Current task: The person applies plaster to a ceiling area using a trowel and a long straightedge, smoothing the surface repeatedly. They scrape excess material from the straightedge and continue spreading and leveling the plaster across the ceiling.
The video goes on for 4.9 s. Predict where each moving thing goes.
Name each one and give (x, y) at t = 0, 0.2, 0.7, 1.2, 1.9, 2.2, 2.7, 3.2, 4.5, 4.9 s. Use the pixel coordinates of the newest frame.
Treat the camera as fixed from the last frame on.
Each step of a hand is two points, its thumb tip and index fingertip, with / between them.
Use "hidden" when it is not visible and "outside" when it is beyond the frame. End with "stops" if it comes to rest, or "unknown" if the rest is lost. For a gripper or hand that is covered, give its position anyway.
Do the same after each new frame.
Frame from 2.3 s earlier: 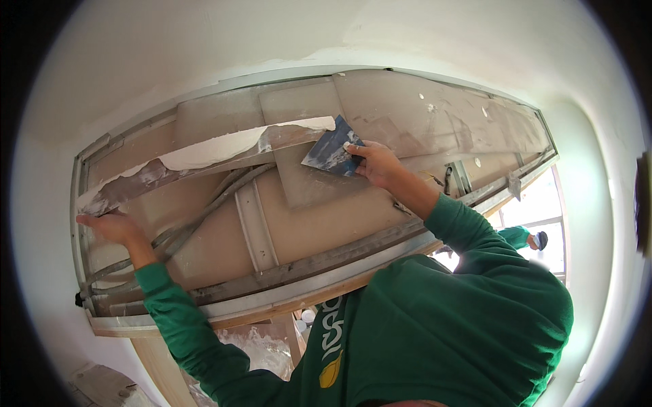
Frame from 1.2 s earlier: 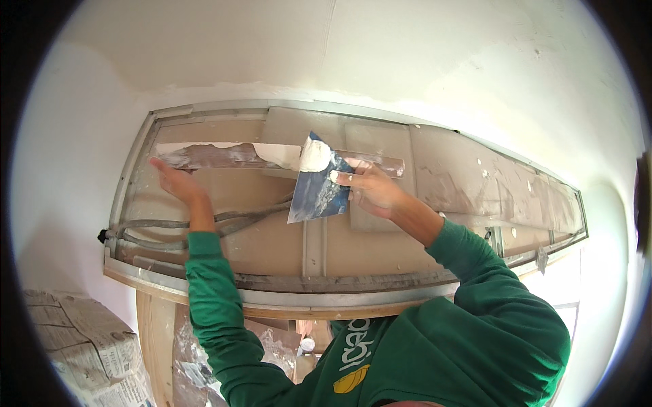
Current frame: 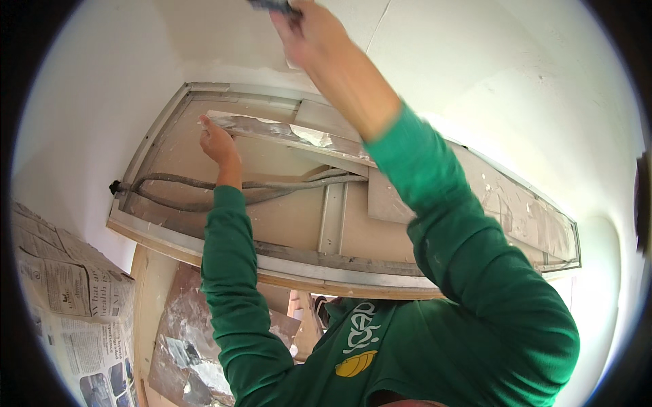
blue steel plaster scraper: (273, 5) (359, 163) (432, 257) (441, 259) (441, 257) (440, 260) (434, 255) (404, 190) (300, 154) (319, 123)
long metal straightedge: (304, 137) (305, 132) (313, 134) (333, 140) (337, 142) (333, 144) (313, 136) (292, 126) (317, 131) (320, 130)
left hand: (203, 115)/(221, 118) (214, 110)/(214, 117) (251, 124)/(253, 124) (341, 207)/(335, 208) (354, 202)/(346, 207) (349, 204)/(340, 208) (280, 149)/(276, 152) (181, 109)/(196, 111) (193, 113)/(177, 106) (186, 103)/(199, 104)
right hand: (298, 11)/(287, 12) (400, 156)/(385, 150) (454, 250)/(448, 251) (453, 258)/(448, 259) (451, 259)/(443, 261) (451, 262)/(442, 261) (451, 254)/(442, 253) (426, 188)/(419, 184) (318, 148)/(313, 149) (341, 124)/(334, 122)

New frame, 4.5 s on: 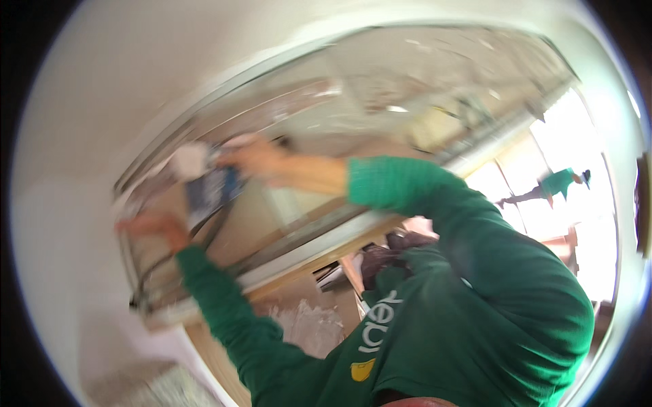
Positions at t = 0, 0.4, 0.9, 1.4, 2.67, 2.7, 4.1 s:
blue steel plaster scraper: (207, 179) (182, 158) (140, 107) (120, 71) (267, 67) (292, 84) (161, 173)
long metal straightedge: (224, 130) (227, 126) (209, 149) (201, 150) (210, 145) (204, 152) (205, 142)
left hand: (129, 215)/(116, 223) (117, 219)/(126, 205) (130, 208)/(136, 208) (132, 209)/(151, 194) (129, 214)/(150, 202) (126, 214)/(148, 202) (122, 201)/(132, 177)
right hand: (214, 162)/(215, 163) (199, 140)/(197, 140) (147, 96)/(149, 94) (127, 68)/(120, 56) (282, 74)/(267, 67) (303, 78)/(291, 74) (161, 155)/(162, 155)

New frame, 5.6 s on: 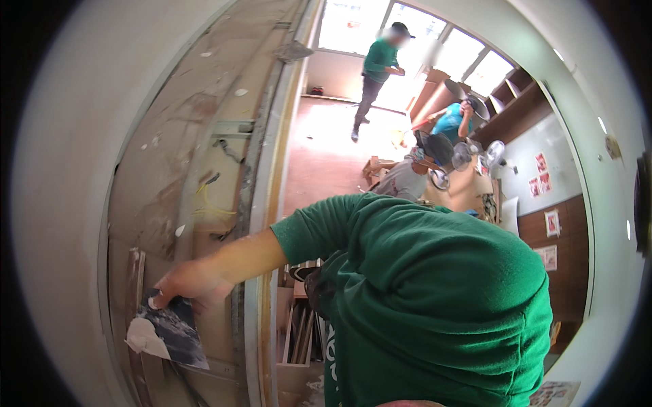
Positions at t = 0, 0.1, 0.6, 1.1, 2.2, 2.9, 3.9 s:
blue steel plaster scraper: (168, 333) (155, 342) (101, 390) hidden hidden (110, 305) (168, 212)
long metal straightedge: (134, 315) (139, 367) (143, 355) (144, 381) (145, 384) (136, 371) (141, 356)
left hand: (129, 400)/(125, 395) outside outside outside outside outside outside
right hand: (157, 306)/(151, 314) (141, 316)/(140, 322) (93, 384)/(89, 381) unknown

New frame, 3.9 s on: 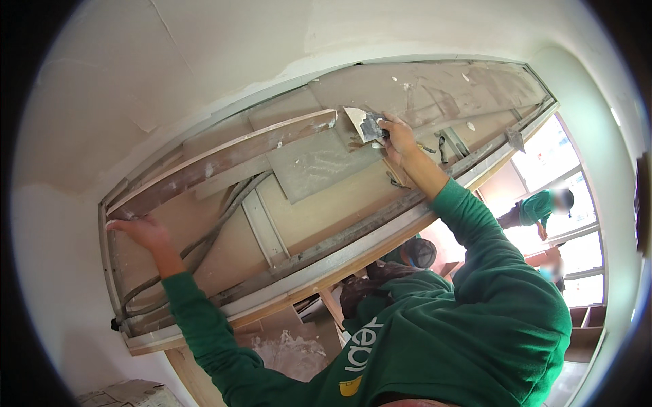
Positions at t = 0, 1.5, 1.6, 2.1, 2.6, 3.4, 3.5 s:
blue steel plaster scraper: (367, 126) (323, 133) (302, 138) (154, 183) (39, 169) (93, 136) (110, 178)
long metal straightedge: (219, 159) (200, 169) (192, 173) (222, 153) (210, 165) (198, 165) (206, 167)
left hand: (108, 226)/(116, 202) (108, 229)/(118, 204) (110, 229)/(118, 212) (119, 214)/(138, 191) (126, 208)/(149, 198) stops
right hand: (379, 123)/(378, 114) (335, 125)/(331, 114) (312, 129)/(309, 117) (158, 165)/(157, 154) (55, 145)/(34, 157) (106, 145)/(87, 146) (127, 167)/(108, 168)

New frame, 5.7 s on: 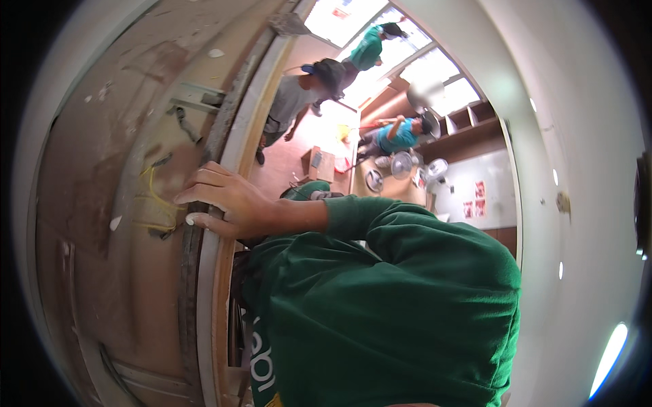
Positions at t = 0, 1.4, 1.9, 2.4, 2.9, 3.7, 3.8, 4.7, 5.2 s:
long metal straightedge: (61, 321) (82, 331) (83, 332) (86, 337) (82, 373) hidden hidden hidden hidden
right hand: (195, 219)/(184, 202) (199, 199)/(189, 183) (199, 192)/(190, 178) (175, 186)/(162, 173) (56, 235)/(75, 243) unknown

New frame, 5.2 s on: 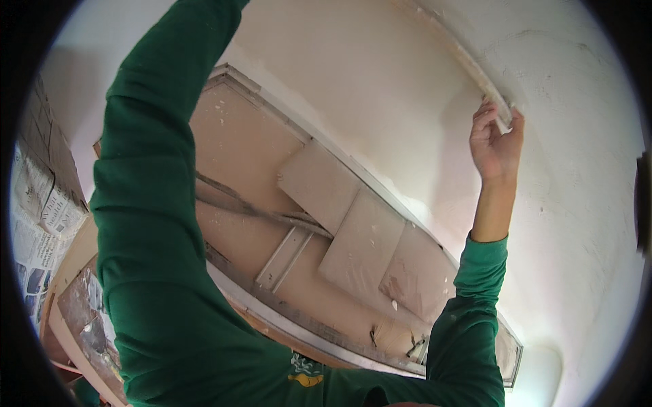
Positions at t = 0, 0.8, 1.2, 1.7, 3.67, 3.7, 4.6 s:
long metal straightedge: (413, 8) (333, 134) (334, 136) (366, 103) (339, 147) (339, 147) (405, 96)
left hand: outside (253, 74)/(254, 82) (264, 74)/(263, 81) (289, 31)/(284, 36) (271, 84)/(271, 91) (272, 84)/(271, 91) (314, 13)/(312, 9)
right hand: (512, 107)/(487, 101) (404, 180)/(394, 180) (400, 179)/(390, 181) (435, 163)/(418, 164) (408, 194)/(394, 195) (408, 194)/(394, 195) (474, 165)/(456, 163)

